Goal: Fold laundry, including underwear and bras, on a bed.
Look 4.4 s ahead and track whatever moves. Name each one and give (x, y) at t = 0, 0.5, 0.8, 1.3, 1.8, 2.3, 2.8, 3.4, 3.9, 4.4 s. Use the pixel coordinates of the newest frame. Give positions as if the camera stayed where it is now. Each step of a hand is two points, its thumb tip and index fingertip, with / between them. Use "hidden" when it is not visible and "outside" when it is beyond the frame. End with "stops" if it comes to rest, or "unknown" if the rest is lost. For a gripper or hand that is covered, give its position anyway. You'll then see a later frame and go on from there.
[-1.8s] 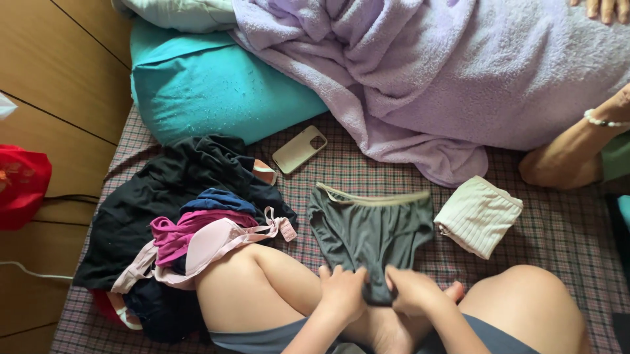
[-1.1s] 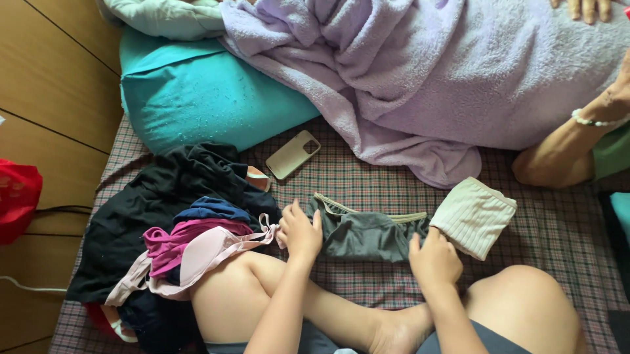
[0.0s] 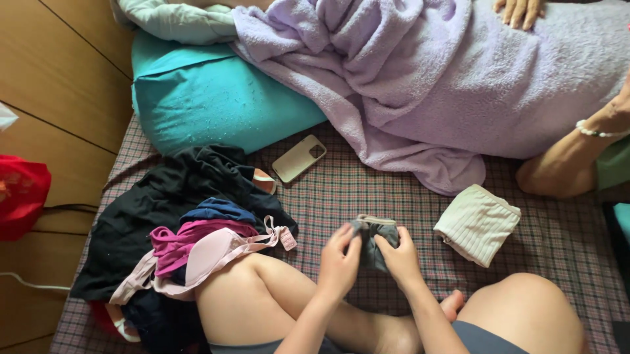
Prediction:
gray-green underwear: (374, 241) (383, 261) (452, 232) (468, 214) (480, 220) stops
navy blue underwear: (219, 210) (219, 210) (219, 210) (219, 210) (227, 213) (216, 196) (295, 174) (384, 215) (379, 235) (383, 225)
left hand: (356, 237)/(355, 228) (362, 245)/(373, 244) (371, 252)/(378, 238) (359, 257)/(361, 244) (225, 218)/(218, 204) (205, 203)/(197, 198) (291, 201)/(292, 200) (328, 230)/(314, 226) (335, 251)/(324, 231) (312, 244)/(304, 228)
right hand: (377, 236)/(385, 233) (392, 245)/(391, 238) (475, 214)/(474, 210) (475, 218)/(494, 209) (327, 264)/(325, 259) (333, 258)/(330, 253) (356, 244)/(353, 219) (435, 234)/(444, 218) (412, 248)/(431, 244) (465, 235)/(469, 222)

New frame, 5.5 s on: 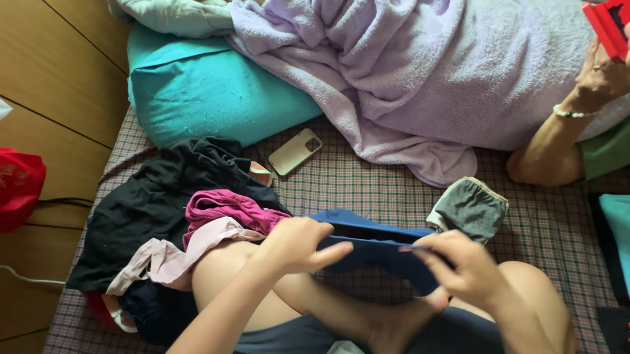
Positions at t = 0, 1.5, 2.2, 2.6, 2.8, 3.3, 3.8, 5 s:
navy blue underwear: (374, 246) (384, 268) (367, 222) (366, 228) (363, 237) (369, 230) (365, 228) (400, 234)
left hand: (345, 250)/(316, 246) (318, 270)/(311, 249) (355, 271)/(349, 246) (342, 283)/(352, 276) (336, 288)/(344, 283) (328, 219)/(316, 203) (322, 221)/(309, 208) (391, 229)/(388, 215)
right hand: (421, 258)/(413, 249) (475, 261)/(477, 268) (389, 257)/(389, 252) (377, 307)/(382, 284) (376, 318)/(375, 299) (417, 242)/(433, 242) (406, 239)/(416, 240) (418, 231)/(416, 223)

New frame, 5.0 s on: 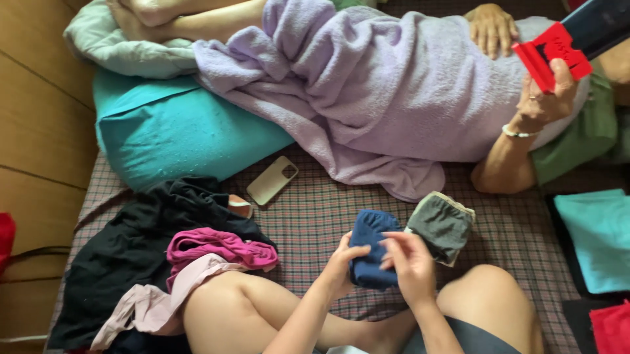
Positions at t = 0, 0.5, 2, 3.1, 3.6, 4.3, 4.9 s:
navy blue underwear: (374, 248) (442, 220) (392, 260) stops
magenta underwear: (219, 248) (219, 248) (331, 268) (330, 250) (328, 267) (323, 264) (318, 263)
left hand: (365, 244)/(362, 230) (401, 227)/(398, 209) (272, 234)/(284, 231) (304, 262)/(297, 239) (317, 265)/(305, 252) (267, 252)/(261, 244) (261, 249)/(257, 243)
right hand: (390, 243)/(388, 236) (451, 218)/(456, 221) (359, 278)/(351, 265) (365, 273)/(363, 251) (340, 303)/(338, 302) (382, 266)/(387, 262) (374, 258)/(378, 251)

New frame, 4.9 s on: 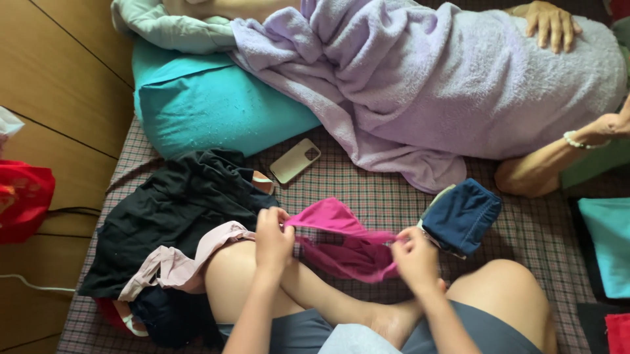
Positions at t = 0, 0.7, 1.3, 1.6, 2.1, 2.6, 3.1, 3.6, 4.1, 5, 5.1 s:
magenta underwear: (342, 241) (379, 209) (370, 183) (362, 233) (365, 237) (375, 176) (370, 179) (354, 227) (356, 207) (364, 236) (364, 242)
left hand: (288, 223)/(285, 216) (275, 189)/(277, 175) (283, 197)/(289, 193) (293, 252)/(307, 247) (284, 229)/(294, 226) (279, 168)/(288, 155) (277, 185)/(289, 172) (287, 239)/(296, 241) (345, 222)/(342, 192) (345, 223)/(356, 212) (341, 229)/(357, 221)
right hand: (396, 243)/(401, 237) (468, 196)/(455, 199) (474, 202)/(456, 201) (439, 259)/(425, 262) (457, 233)/(441, 229) (494, 179)/(473, 174) (482, 189)/(461, 183) (419, 266)/(419, 253) (375, 226)/(379, 196) (393, 230)/(365, 225) (395, 239)/(372, 232)

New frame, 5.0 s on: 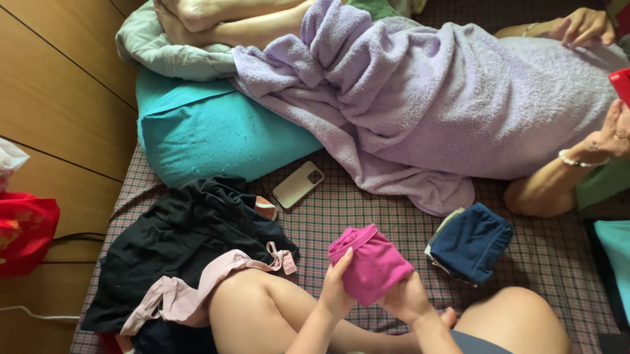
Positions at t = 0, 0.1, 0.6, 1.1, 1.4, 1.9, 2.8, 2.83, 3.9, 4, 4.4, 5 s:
cream ribbed underwear: (431, 253) (431, 253) hidden hidden hidden (536, 308) hidden hidden hidden hidden hidden hidden
navy blue underwear: (471, 242) (471, 242) (471, 242) (500, 219) (500, 218) (567, 343) hidden hidden (570, 348) stops
magenta underwear: (368, 264) (368, 271) (452, 257) (458, 236) (456, 234) (586, 318) hidden hidden (608, 346) stops
pale pink bra: (203, 287) (203, 287) (203, 287) (203, 287) (203, 287) (203, 287) (169, 302) (168, 301) (381, 334) (372, 326) (369, 299) (350, 332)
left hand: (349, 250)/(360, 238) (345, 256)/(362, 247) (430, 253)/(433, 240) (454, 226)/(442, 214) (445, 227)/(437, 223) (497, 268)/(504, 265) (232, 271)/(212, 249) (228, 273)/(205, 253) (366, 334)/(372, 312) (359, 316)/(362, 298) (359, 321)/(363, 290) (340, 303)/(366, 293)
right hand: (399, 256)/(370, 251) (401, 266)/(377, 258) (469, 251)/(464, 243) (472, 235)/(472, 238) (473, 234)/(460, 233) (622, 334)/(602, 318) (316, 294)/(308, 283) (317, 293)/(310, 282) outside/(378, 341) outside/(378, 335) (397, 316)/(391, 282) outside

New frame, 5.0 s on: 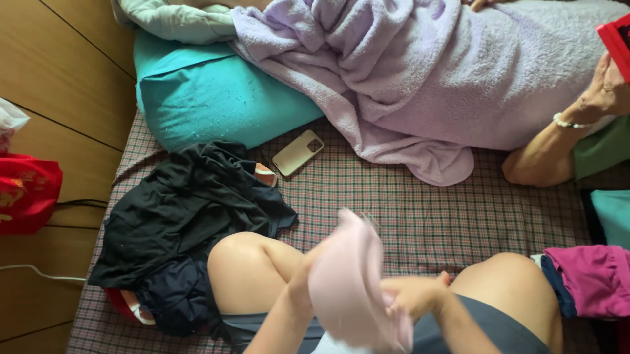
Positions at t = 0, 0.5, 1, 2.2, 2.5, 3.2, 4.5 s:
pale pink bra: (352, 283) (392, 274) (567, 269) hidden hidden hidden (586, 279)
black garment: (179, 204) (179, 204) (179, 204) (179, 204) (197, 205) (229, 218) (385, 238)
left hand: (344, 245)/(368, 238) (368, 241)/(376, 246) (416, 273)/(421, 268) (361, 264)/(365, 254) (270, 211)/(256, 210) (261, 230)/(259, 224) (361, 252)/(367, 242)
right hand: (376, 322)/(365, 318) (425, 253)/(384, 263) outside/(610, 265) (540, 266)/(541, 247) (336, 253)/(332, 239) (327, 245)/(320, 240) (424, 250)/(409, 233)

